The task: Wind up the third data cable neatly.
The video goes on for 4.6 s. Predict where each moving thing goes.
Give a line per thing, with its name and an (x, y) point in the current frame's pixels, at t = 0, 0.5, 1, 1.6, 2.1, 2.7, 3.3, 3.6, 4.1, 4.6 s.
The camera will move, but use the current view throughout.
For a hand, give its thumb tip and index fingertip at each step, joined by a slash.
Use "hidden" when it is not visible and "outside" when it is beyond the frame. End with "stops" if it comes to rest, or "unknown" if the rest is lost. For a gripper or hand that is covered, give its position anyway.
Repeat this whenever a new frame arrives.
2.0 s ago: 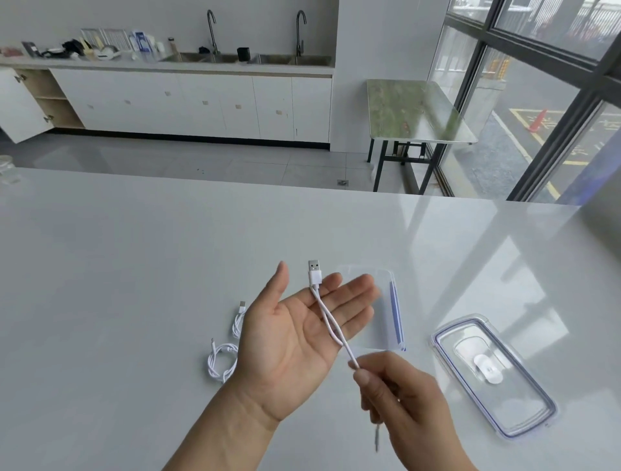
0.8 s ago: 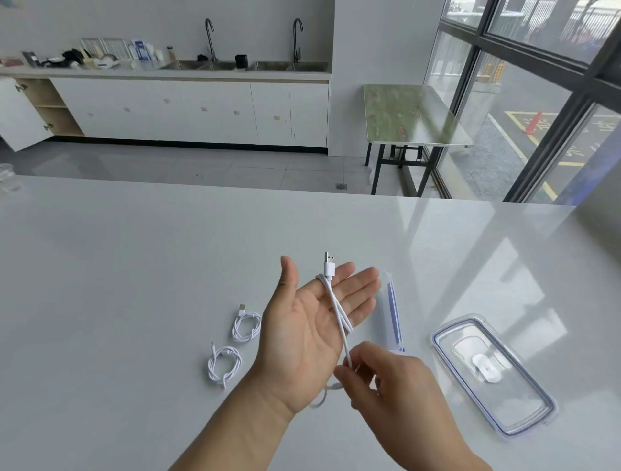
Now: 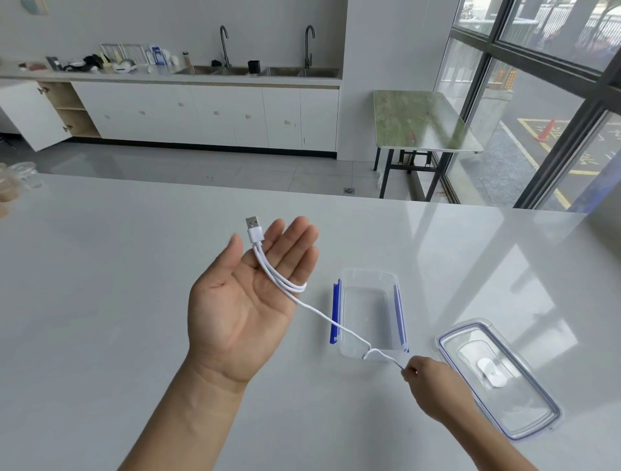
white USB cable: (279, 278) (259, 273) (326, 292) (337, 336) (335, 312) (326, 304) (361, 322) (352, 302) (348, 309) (348, 312)
left hand: (251, 238)/(296, 231) (244, 232)/(271, 220) (317, 246)/(344, 238) (353, 323)/(370, 339) (314, 271)/(363, 285) (314, 260)/(350, 252) (369, 343)/(381, 347) (360, 336)/(382, 306) (360, 281)/(368, 275) (355, 315)/(352, 304)
right hand: (408, 367)/(412, 381) (420, 359)/(418, 367) (331, 341)/(311, 326) (357, 298)/(375, 316) (344, 304)/(343, 296) (344, 370)/(339, 370) (363, 277)/(377, 280) (368, 286)/(369, 291) (365, 343)/(363, 347) (374, 324)/(362, 310)

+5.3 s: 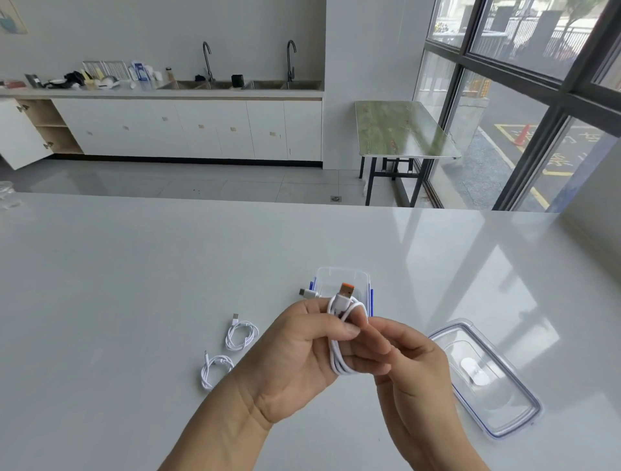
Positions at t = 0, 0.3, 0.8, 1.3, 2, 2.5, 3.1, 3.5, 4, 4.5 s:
white USB cable: (343, 332) (360, 321) (356, 331) (365, 338) (363, 347) (363, 349) (376, 352) (378, 364) (374, 373) (369, 361)
left hand: (359, 336)/(372, 329) (351, 325)/(355, 316) (344, 319)/(362, 326) (352, 328)/(368, 342) (359, 327)/(371, 340) (355, 333)/(363, 348) (371, 343)/(379, 359) (373, 346)/(383, 363) (368, 355)/(356, 375) (364, 347)/(360, 370)
right hand: (369, 349)/(351, 328) (385, 334)/(376, 315) (378, 339)/(374, 330) (392, 342)/(378, 314) (388, 325)/(374, 306) (388, 326)/(380, 320) (394, 319)/(383, 318) (377, 358)/(375, 352) (389, 373)/(386, 370) (368, 347)/(374, 317)

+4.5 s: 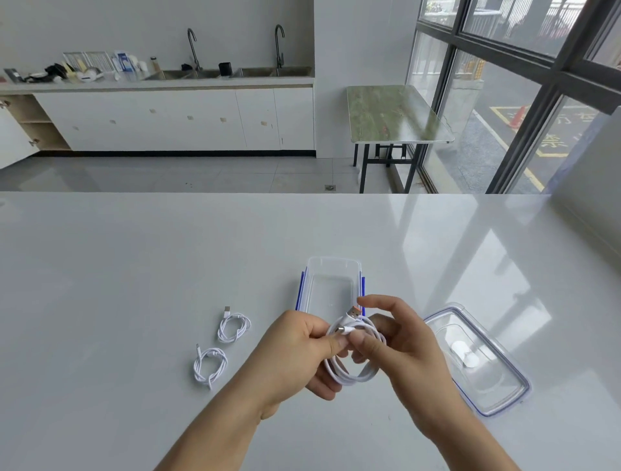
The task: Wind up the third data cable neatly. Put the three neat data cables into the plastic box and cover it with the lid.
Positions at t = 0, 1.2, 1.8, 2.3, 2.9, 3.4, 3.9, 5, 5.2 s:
white USB cable: (353, 349) (320, 346) (307, 354) (299, 349) (278, 340) (279, 329) (312, 307) (327, 288) (325, 291)
white USB cable: (210, 365) (210, 365) (210, 365) (210, 365) (210, 365) (208, 363) (217, 351) (288, 309) (293, 307)
left hand: (348, 334)/(345, 358) (308, 334)/(309, 358) (294, 337)/(299, 359) (268, 349)/(275, 364) (195, 368)/(180, 377) (198, 375)/(192, 386) (204, 362)/(207, 364) (274, 315)/(277, 316) (279, 314)/(281, 314)
right hand: (353, 334)/(358, 304) (336, 333)/(330, 328) (317, 349)/(315, 351) (309, 340)/(306, 343) (284, 333)/(283, 332) (284, 320)/(284, 321) (319, 300)/(319, 300) (337, 273)/(334, 274) (343, 274)/(336, 273)

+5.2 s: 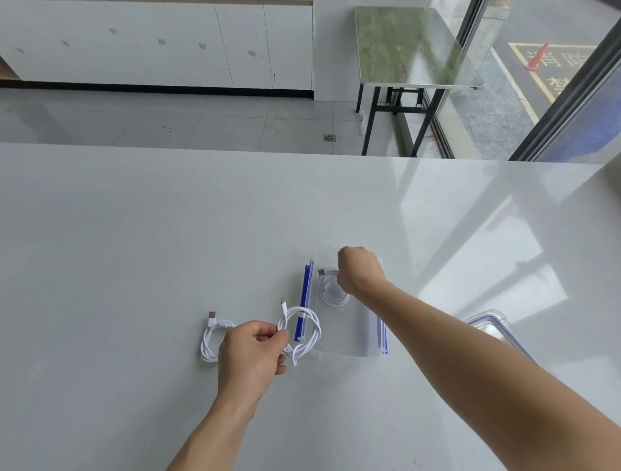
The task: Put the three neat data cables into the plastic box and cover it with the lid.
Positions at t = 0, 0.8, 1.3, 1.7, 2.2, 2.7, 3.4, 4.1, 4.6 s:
white USB cable: (300, 330) (330, 317) (337, 314) (338, 330) (333, 348) stops
white USB cable: (214, 340) (214, 340) (214, 340) (214, 340) (214, 340) (214, 340) (222, 338) (226, 322) (305, 281)
left hand: (280, 335)/(284, 337) (311, 317)/(311, 319) (305, 325)/(301, 319) (305, 335)/(310, 333) (308, 339)/(307, 334) (305, 350)/(307, 346) (302, 362)/(303, 361) (306, 354)/(303, 356) (308, 355)/(303, 361)
right hand: (360, 274)/(353, 275) (339, 305)/(347, 307) (345, 295)/(349, 297) (352, 308)/(354, 308) (348, 310)/(350, 305) (295, 292)/(297, 299) (234, 323)/(235, 317) (237, 308)/(242, 305) (322, 275)/(325, 277)

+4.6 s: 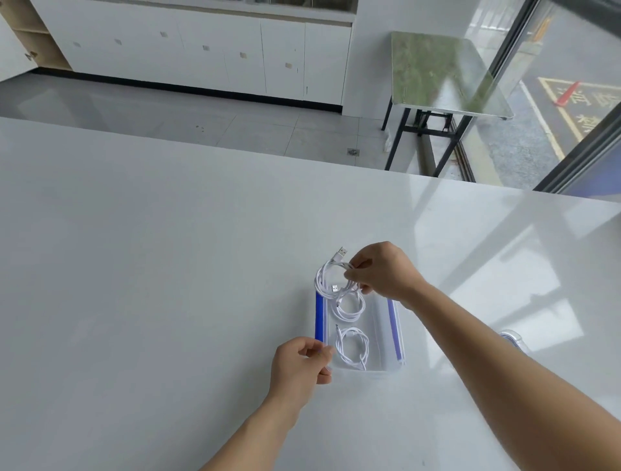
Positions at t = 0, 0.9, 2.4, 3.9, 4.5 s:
white USB cable: (336, 279) (348, 301) stops
clear plastic lid with blue trim: (513, 341) (513, 341) (556, 414) (421, 341) (387, 323)
left hand: (331, 349)/(325, 354) (329, 348)/(324, 344) (327, 333)/(324, 333) (340, 323)/(345, 338) (327, 317)/(326, 328)
right hand: (351, 275)/(353, 277) (371, 287)/(366, 284) (478, 400)/(493, 398) (431, 298)/(419, 304) (396, 310)/(412, 328)

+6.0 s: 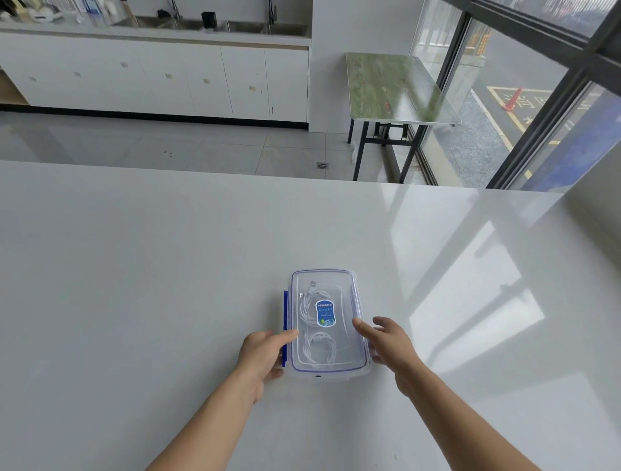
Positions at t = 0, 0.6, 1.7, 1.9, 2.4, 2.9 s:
left hand: (301, 334)/(292, 343) (301, 330)/(290, 340) (322, 327)/(324, 307) (321, 327)/(324, 307) (321, 327)/(325, 308) (324, 327)/(321, 301)
right hand: (352, 318)/(372, 319) (352, 322)/(357, 341) (361, 329)/(368, 337) (362, 330)/(371, 339) (368, 325)/(371, 331) (366, 327)/(371, 330)

